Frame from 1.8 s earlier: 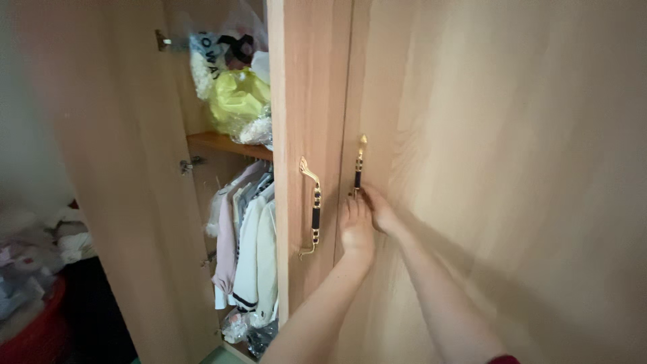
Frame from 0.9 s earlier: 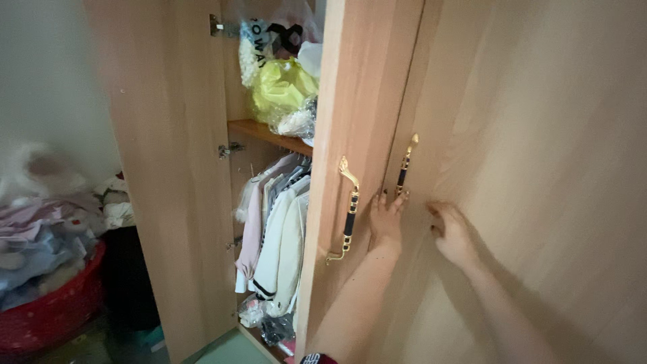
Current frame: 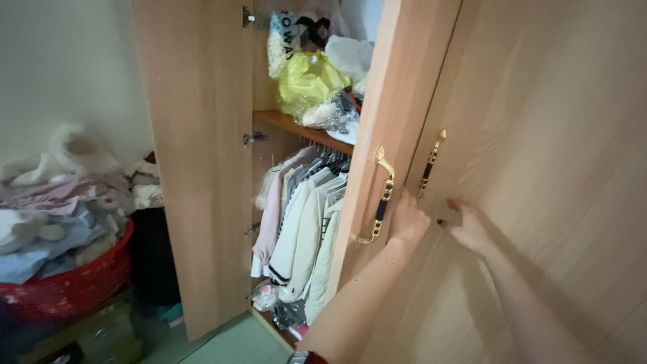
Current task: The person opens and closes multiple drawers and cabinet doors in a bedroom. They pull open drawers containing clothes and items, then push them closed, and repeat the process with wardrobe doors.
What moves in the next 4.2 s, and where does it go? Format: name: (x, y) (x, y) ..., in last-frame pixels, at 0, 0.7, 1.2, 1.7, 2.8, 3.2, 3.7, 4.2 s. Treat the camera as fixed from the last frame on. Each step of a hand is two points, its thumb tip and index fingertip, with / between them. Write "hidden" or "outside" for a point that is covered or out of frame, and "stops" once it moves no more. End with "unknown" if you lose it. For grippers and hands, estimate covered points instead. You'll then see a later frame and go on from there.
light wood wardrobe door with gold handle: (389, 167) (379, 197) (356, 181) (311, 172) (338, 136) (349, 135) (351, 128) (338, 117)
left hand: (419, 224)/(413, 220) (376, 232)/(399, 208) (365, 224)/(370, 195) (321, 223)/(306, 164) (301, 183)/(282, 141) (300, 174)/(291, 140) (305, 160)/(306, 135) (301, 150)/(305, 126)
right hand: (441, 222)/(448, 197) (409, 204)/(404, 192) (397, 209)/(394, 190) (343, 183)/(344, 183) (299, 141)/(300, 140) (301, 136)/(304, 136) (310, 131)/(315, 131) (317, 129)/(324, 130)

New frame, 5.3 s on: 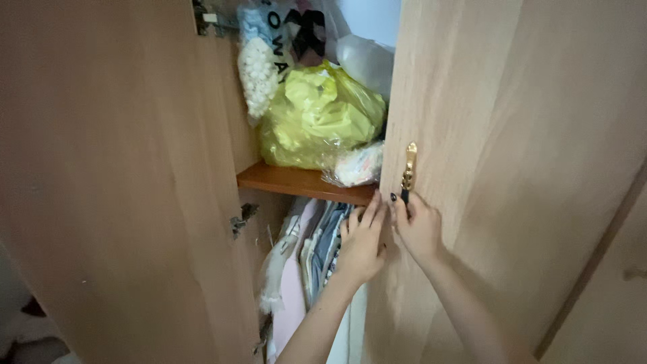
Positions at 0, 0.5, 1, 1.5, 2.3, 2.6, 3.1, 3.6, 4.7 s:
light wood wardrobe door with gold handle: (505, 187) (497, 195) (498, 204) (479, 194) (484, 191) (501, 191) (496, 201) (496, 206) (494, 198)
light wood wardrobe door with gold handle: (116, 192) (116, 192) (112, 211) (134, 221) (187, 223) (242, 196) (276, 173) (299, 179) (302, 183)
left hand: (377, 252)/(383, 202) (116, 268)/(103, 256) (28, 268)/(23, 269) (35, 271)/(39, 272) (188, 277)/(159, 301) (266, 271)/(206, 255) (324, 249)/(278, 255) (351, 235)/(321, 229) (368, 209)/(344, 201)

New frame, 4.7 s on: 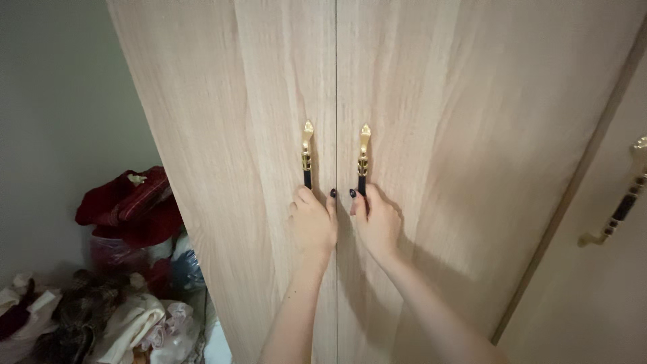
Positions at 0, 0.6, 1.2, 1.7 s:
light wood wardrobe door with gold handle: (455, 177) (454, 179) (450, 190) (447, 222)
light wood wardrobe door with gold handle: (253, 177) (255, 183) (261, 198) (273, 230)
left hand: (330, 197)/(305, 191) (331, 199)/(301, 187) (334, 219)/(295, 187) (397, 255)/(377, 237)
right hand: (358, 194)/(360, 196) (357, 191)/(358, 190) (358, 217)/(359, 187) (474, 284)/(464, 258)

